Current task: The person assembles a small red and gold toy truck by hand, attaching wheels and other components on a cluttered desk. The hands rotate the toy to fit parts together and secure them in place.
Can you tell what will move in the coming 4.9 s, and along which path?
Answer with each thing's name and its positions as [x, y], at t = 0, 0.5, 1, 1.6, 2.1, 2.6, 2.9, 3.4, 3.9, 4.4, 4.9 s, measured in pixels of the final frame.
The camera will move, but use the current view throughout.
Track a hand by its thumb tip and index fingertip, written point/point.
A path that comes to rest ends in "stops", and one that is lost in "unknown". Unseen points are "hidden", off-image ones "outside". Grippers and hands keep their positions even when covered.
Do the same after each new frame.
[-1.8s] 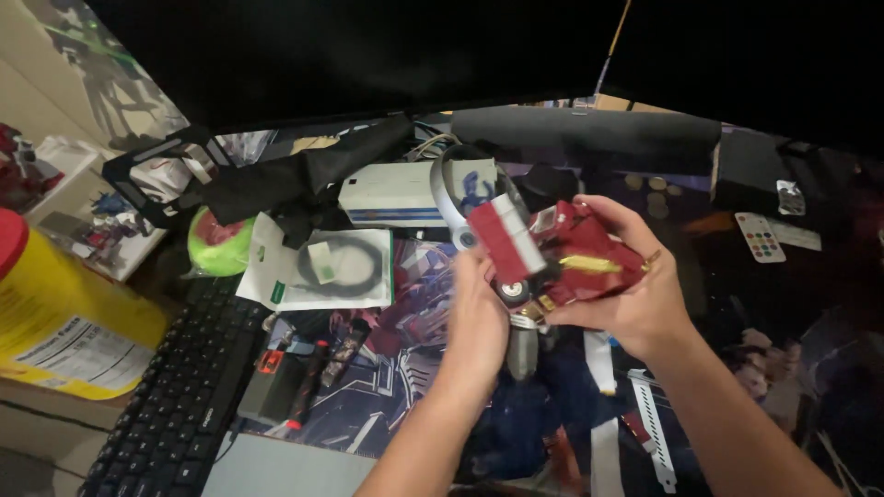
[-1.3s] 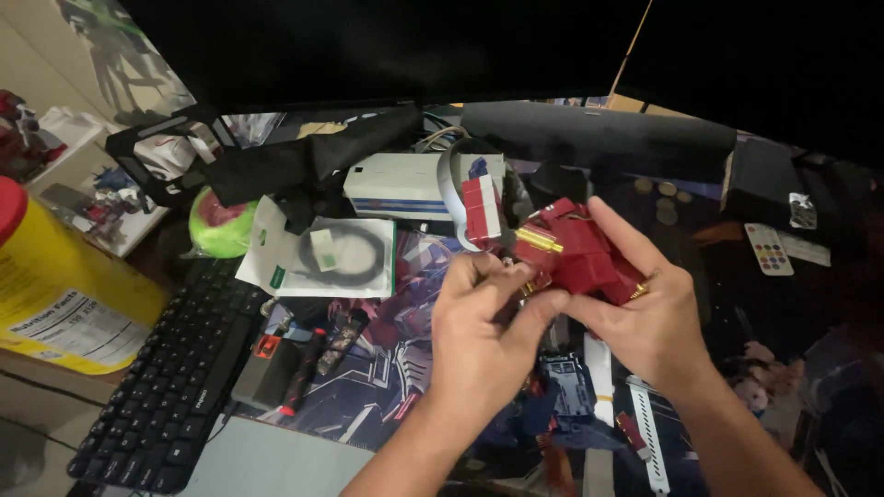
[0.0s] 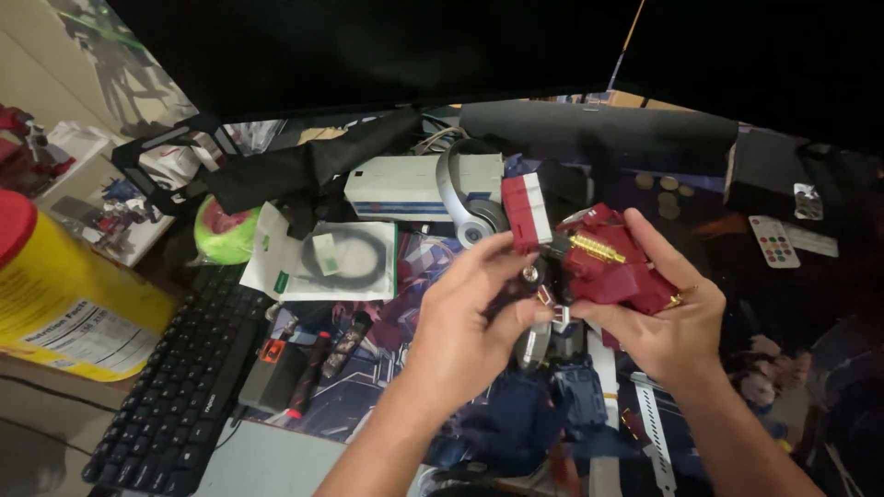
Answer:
red and gold transforming toy truck: [575, 273] [582, 277] [586, 281] [599, 275] [627, 272] [621, 272] [675, 274] [642, 282] [622, 272] [603, 281] [589, 234]
left hand: [543, 310]/[528, 256] [536, 314]/[546, 266] [547, 302]/[536, 261] [545, 305]/[556, 262] [600, 345]/[565, 308] [619, 328]/[574, 256] [647, 357]/[591, 248] [630, 320]/[574, 231] [616, 295]/[607, 246] [603, 288]/[595, 254] [571, 221]/[567, 202]
right hand: [575, 314]/[628, 216] [587, 319]/[622, 220] [578, 322]/[647, 222] [593, 324]/[656, 220] [617, 301]/[706, 215] [619, 295]/[697, 221] [691, 292]/[686, 236] [631, 314]/[621, 252] [614, 279]/[602, 259] [598, 298]/[605, 268] [646, 261]/[638, 233]

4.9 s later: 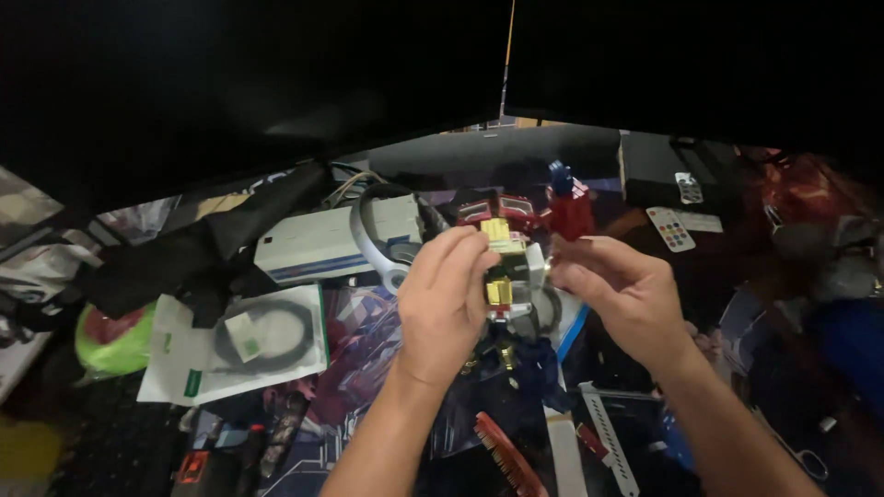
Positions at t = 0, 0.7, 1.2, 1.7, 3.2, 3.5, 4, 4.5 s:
red and gold transforming toy truck: [508, 262] [481, 258] stops
left hand: [491, 251]/[482, 234] [458, 256]/[453, 243] [464, 256]/[456, 246] [454, 250]/[446, 240] [463, 255]/[453, 247] [464, 253]/[454, 246] [454, 250]/[444, 248] [460, 255]/[451, 250]
right hand: [569, 275]/[557, 247] [518, 266]/[508, 238] [520, 287]/[505, 239] [507, 278]/[502, 240] [509, 259]/[493, 239] stops

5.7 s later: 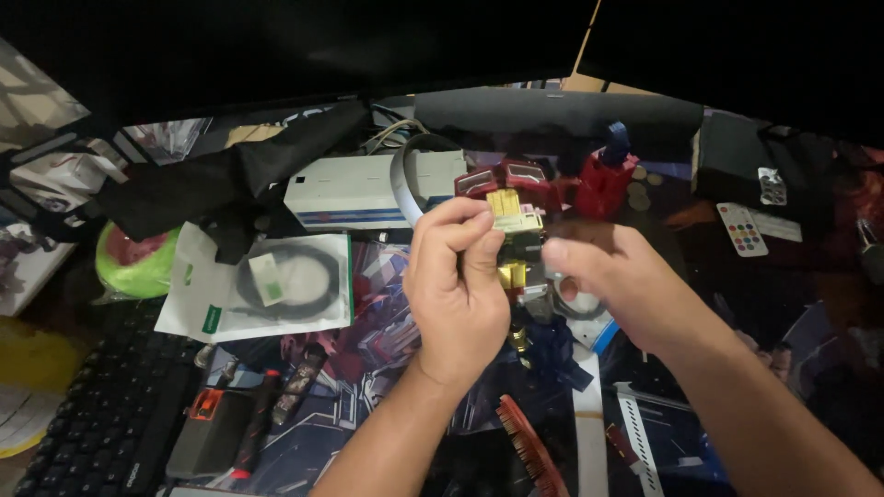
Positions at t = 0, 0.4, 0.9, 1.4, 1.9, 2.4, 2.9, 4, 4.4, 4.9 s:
red and gold transforming toy truck: [518, 232] [522, 235] [514, 232] [522, 240] [555, 257] [571, 277] [556, 294] stops
left hand: [495, 227]/[484, 223] [502, 231]/[491, 225] [463, 216]/[463, 212] [451, 205]/[457, 207] [501, 285]/[499, 259] [508, 297]/[534, 258] [511, 316]/[532, 276] [518, 289]/[523, 261] [537, 301]/[523, 269] [525, 304]/[521, 272]
right hand: [551, 253]/[536, 256] [545, 279]/[532, 239] [567, 274]/[542, 240] [537, 270]/[543, 215] [551, 247]/[572, 201] [580, 294]/[564, 227] [573, 316]/[538, 245] [566, 295]/[544, 252] [565, 290]/[547, 262] [563, 296]/[544, 270]

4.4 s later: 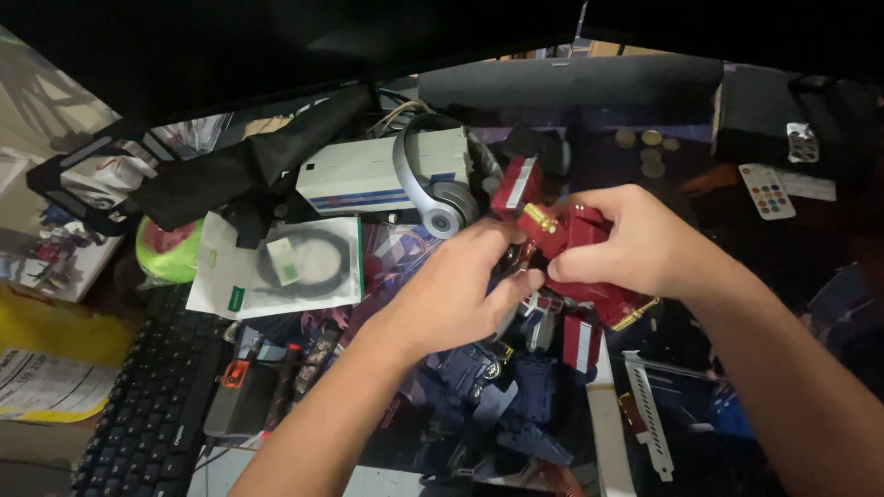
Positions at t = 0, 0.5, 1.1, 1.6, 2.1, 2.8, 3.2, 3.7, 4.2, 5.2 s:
red and gold transforming toy truck: [550, 269] [550, 271] [545, 265] [537, 269] [567, 246] [598, 230] [567, 228] [569, 224] [575, 226] [562, 225]
left hand: [529, 280]/[517, 249] [519, 283]/[515, 252] [524, 256]/[501, 250] [525, 252]/[505, 242] [557, 320]/[493, 268] [617, 297]/[575, 274] [561, 254]/[537, 234] [549, 235]/[556, 188] [560, 215]/[555, 190] [546, 227]/[536, 198]
right hand: [562, 269]/[546, 241] [561, 275]/[546, 249] [548, 276]/[534, 249] [549, 286]/[530, 250] [567, 259]/[574, 157] [650, 232]/[619, 220] [610, 265]/[592, 231] [592, 260]/[590, 213] [599, 259]/[600, 207] [614, 252]/[600, 198]

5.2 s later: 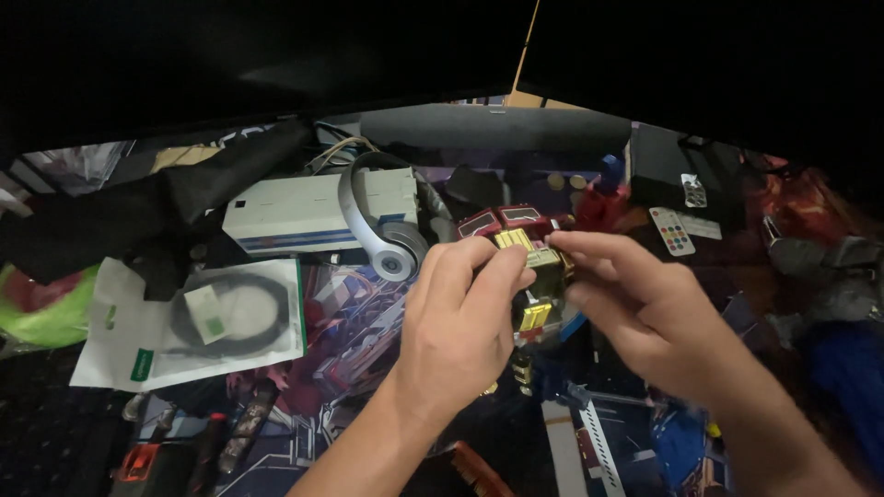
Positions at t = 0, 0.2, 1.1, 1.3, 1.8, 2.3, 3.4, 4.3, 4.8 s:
red and gold transforming toy truck: [535, 269] [537, 271] [545, 278] [545, 279] [548, 281] [549, 284] [545, 285] [540, 283] [547, 286]
left hand: [524, 274]/[522, 247] [520, 278]/[524, 247] [530, 284]/[532, 254] [531, 281]/[532, 255] [534, 280]/[538, 260] [538, 287]/[542, 264] [537, 291]/[540, 270] [531, 287]/[534, 264] [531, 288]/[541, 268]
right hand: [578, 293]/[562, 241] [575, 284]/[560, 243] [584, 269]/[559, 251] [579, 268]/[554, 255] [566, 266]/[561, 282] [574, 272]/[570, 281] [568, 262]/[568, 263] [585, 265]/[567, 276] [594, 274]/[572, 281]

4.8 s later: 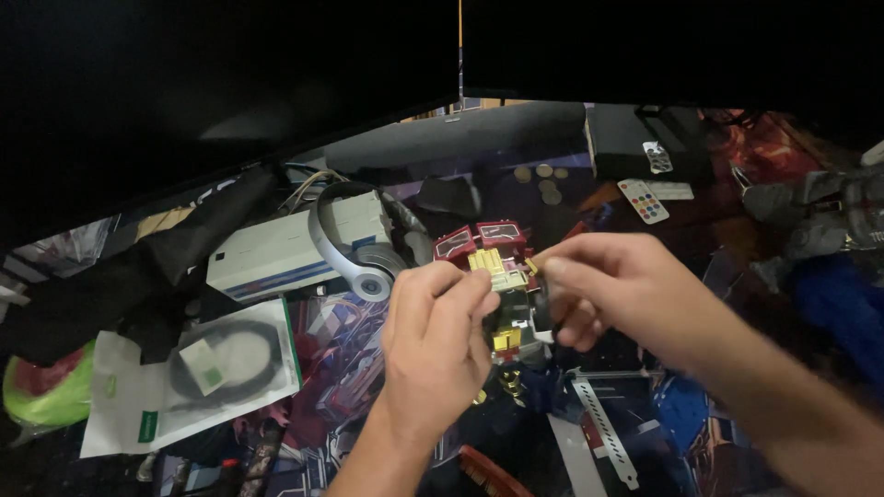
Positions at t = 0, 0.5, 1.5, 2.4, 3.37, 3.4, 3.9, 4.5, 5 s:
red and gold transforming toy truck: [506, 284] [506, 285] [504, 287] [516, 287] [522, 287] [522, 287] [527, 283] [540, 272] [547, 267]
left hand: [486, 289]/[484, 271] [492, 291]/[487, 272] [497, 302]/[486, 279] [509, 306]/[495, 291] [511, 307]/[501, 275] [511, 305]/[500, 275] [520, 313]/[522, 272] [525, 307]/[536, 265] [533, 307]/[550, 268]
right hand: [551, 264]/[537, 274] [541, 300]/[527, 265] [541, 306]/[534, 269] [559, 290]/[552, 265] [570, 281]/[556, 259] [570, 281]/[556, 259] [573, 278]/[558, 256] [577, 274]/[569, 252] [585, 271]/[579, 252]

